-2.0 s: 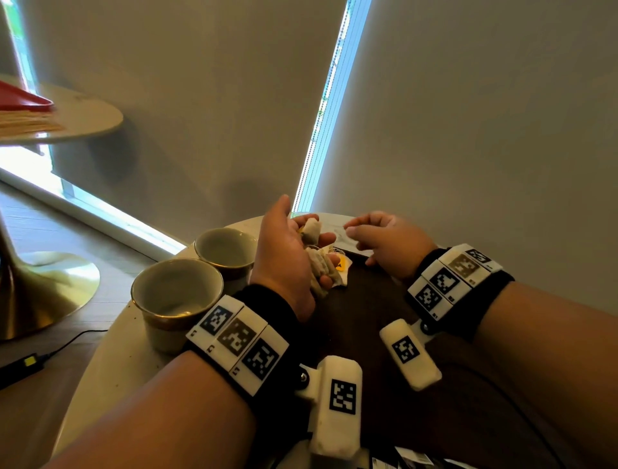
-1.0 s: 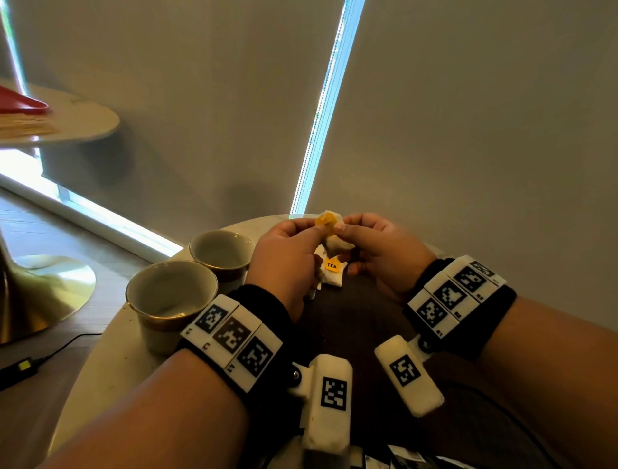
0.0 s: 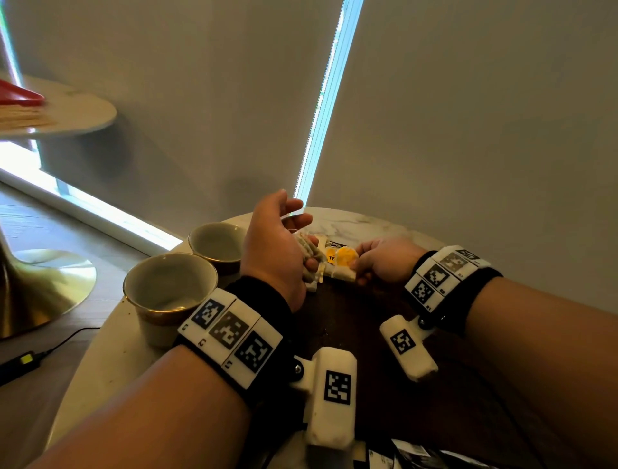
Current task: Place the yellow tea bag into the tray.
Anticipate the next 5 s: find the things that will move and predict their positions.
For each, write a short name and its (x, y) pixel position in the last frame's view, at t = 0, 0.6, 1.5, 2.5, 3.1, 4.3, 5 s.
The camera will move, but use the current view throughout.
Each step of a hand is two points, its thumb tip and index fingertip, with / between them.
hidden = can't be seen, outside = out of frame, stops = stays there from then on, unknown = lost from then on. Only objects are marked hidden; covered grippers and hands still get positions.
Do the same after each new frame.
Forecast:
pale tea bag: hidden hidden (309, 244) (331, 242) (353, 235) (333, 263) (309, 278)
left hand: (280, 192)/(306, 206) (279, 194)/(306, 206) (276, 192)/(307, 206) (325, 206)/(324, 214) (347, 236)/(343, 229) (249, 167)/(288, 175) (238, 172)/(282, 176)
right hand: (352, 267)/(348, 265) (353, 259)/(355, 256) (341, 258)/(333, 256) (346, 250)/(342, 231) (355, 239)/(353, 229) (346, 266)/(341, 258) (333, 272)/(327, 262)

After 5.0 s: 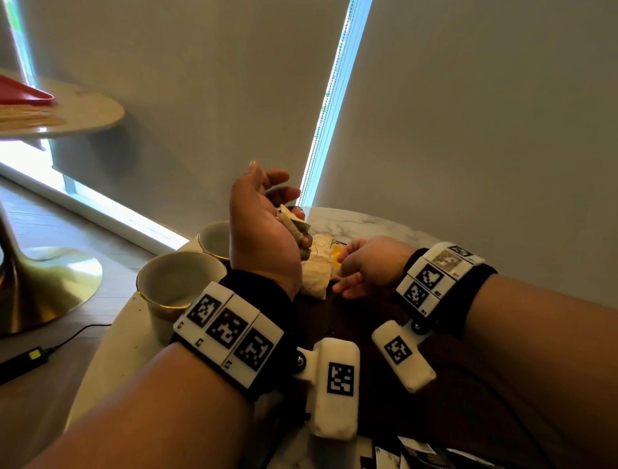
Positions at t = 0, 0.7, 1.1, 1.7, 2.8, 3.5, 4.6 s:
pale tea bag: hidden hidden (316, 229) (331, 231) (328, 251) (314, 278) (310, 275)
left hand: (248, 172)/(290, 176) (251, 172)/(292, 180) (261, 173)/(306, 188) (308, 191)/(323, 211) (247, 171)/(283, 176) (249, 175)/(289, 179) (251, 176)/(292, 184)
right hand: (339, 271)/(334, 261) (336, 304)/(309, 294) (337, 229)/(332, 224) (341, 217)/(339, 217) (333, 248)/(332, 246) (331, 271)/(328, 262) (310, 318)/(304, 297)

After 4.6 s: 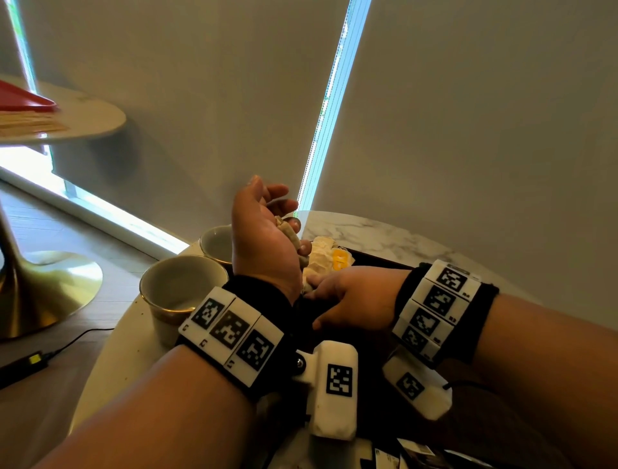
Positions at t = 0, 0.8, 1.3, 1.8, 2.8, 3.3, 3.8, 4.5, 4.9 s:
pale tea bag: (310, 278) (320, 287) (320, 287) (320, 287) hidden hidden hidden hidden hidden
pale tea bag: (288, 232) (309, 237) (330, 215) (336, 227) (316, 284) (315, 288) (312, 283) (317, 288) (317, 288)
pale tea bag: hidden (312, 262) (312, 279) (313, 279) (301, 258) (303, 258) (303, 258) (310, 257) (321, 252)
left hand: (252, 182)/(291, 190) (277, 182)/(309, 199) (306, 198)/(317, 223) (327, 215)/(331, 229) (260, 186)/(289, 190) (261, 186)/(292, 192) (264, 189)/(293, 194) (274, 187)/(298, 195) (298, 187)/(315, 196)
right hand: (310, 321)/(304, 300) (311, 248)/(309, 238) (337, 216)/(335, 212) (346, 222)/(346, 215) (326, 285)/(319, 276) (332, 284)/(330, 274) (330, 303)/(306, 289) (329, 266)/(323, 263) (322, 262)/(324, 251)

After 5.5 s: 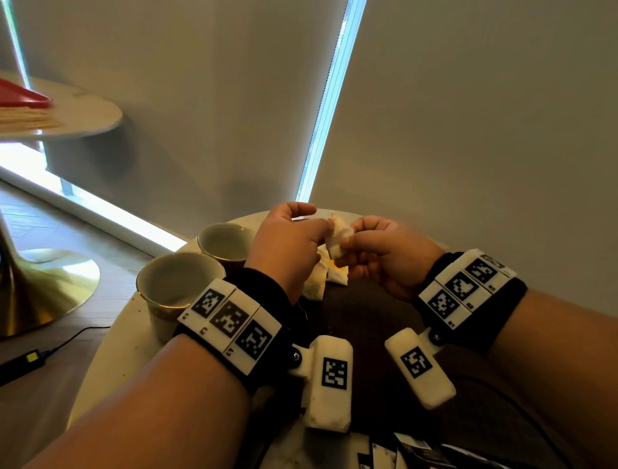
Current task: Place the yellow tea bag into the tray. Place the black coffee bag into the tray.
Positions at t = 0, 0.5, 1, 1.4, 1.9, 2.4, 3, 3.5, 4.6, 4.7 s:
pale tea bag: (338, 236) (334, 245) (316, 283) (312, 287) (310, 286) (309, 280) stops
left hand: (328, 221)/(317, 206) (321, 210)/(316, 200) (249, 173)/(287, 184) (254, 169)/(291, 182) (253, 173)/(292, 186) (253, 174)/(292, 187) (256, 175)/(293, 188) (259, 177)/(295, 190) (282, 186)/(306, 192) (295, 186)/(311, 188)
right hand: (341, 244)/(344, 237) (344, 250)/(343, 228) (327, 284)/(320, 279) (326, 287)/(321, 277) (335, 317)/(303, 298) (332, 315)/(302, 296) (360, 248)/(352, 248) (357, 241)/(349, 244) outside/(599, 370) outside

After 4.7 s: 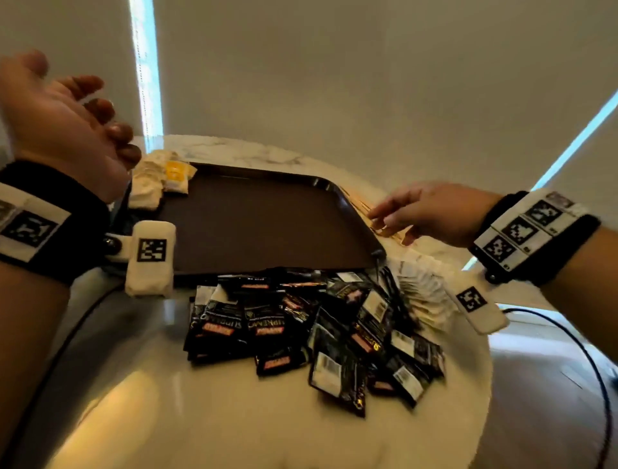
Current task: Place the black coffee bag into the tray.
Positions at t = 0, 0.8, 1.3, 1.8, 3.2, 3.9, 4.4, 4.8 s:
black coffee sachets: (388, 288) (388, 288) (382, 285) (388, 256) (287, 184) (316, 209) (313, 189) (311, 196)
black coffee sachets with red print: (410, 367) (410, 367) (410, 367) (410, 367) (402, 365) (405, 208) (331, 216) (321, 207)
left hand: (65, 83)/(88, 84) (256, 126)/(280, 145) (252, 127)/(280, 149) (263, 127)/(285, 148) (298, 190)/(321, 184) (330, 188)/(337, 181) (329, 154)/(334, 175) (324, 173)/(330, 186)
right hand: (388, 224)/(372, 220) (405, 309)/(364, 256) (386, 291)/(375, 278) (408, 241)/(393, 229) (410, 388)/(398, 343) (428, 208)/(428, 197) (343, 211)/(327, 193) (359, 287)/(357, 235)

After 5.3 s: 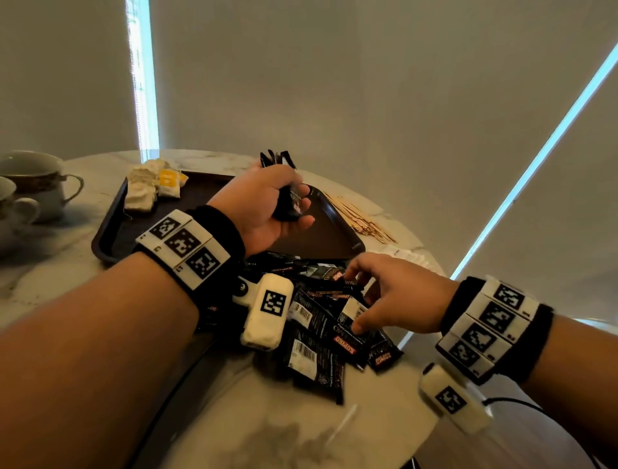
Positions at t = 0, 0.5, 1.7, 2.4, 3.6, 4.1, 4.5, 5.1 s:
black coffee sachets: (284, 189) (295, 196) (309, 201) (298, 195) (276, 176) (252, 169) (257, 170) (309, 199)
black coffee sachets with red print: (290, 196) (302, 204) hidden hidden hidden hidden hidden hidden
black coffee sachet with barcode: (353, 327) (367, 312) (322, 210) (306, 204) hidden hidden hidden hidden
black coffee sachet with barcode: (381, 351) (381, 351) (381, 351) (405, 334) (285, 180) (259, 176) (261, 178) hidden
black coffee sachets with barcode: (315, 366) (315, 366) (315, 366) (315, 366) (315, 366) (321, 370) (346, 319) (332, 200)
left hand: (300, 182)/(298, 178) (311, 188)/(316, 174) (326, 209)/(341, 191) (319, 185)/(323, 171) (292, 174)/(303, 167) (262, 159)/(268, 150) (272, 156)/(277, 147) (341, 187)/(353, 199)
right hand: (348, 330)/(339, 277) (366, 309)/(355, 265) (350, 189)/(360, 177) (389, 340)/(391, 306) (363, 284)/(338, 249) (309, 368)/(311, 289) (335, 314)/(326, 280) (331, 182)/(337, 170)

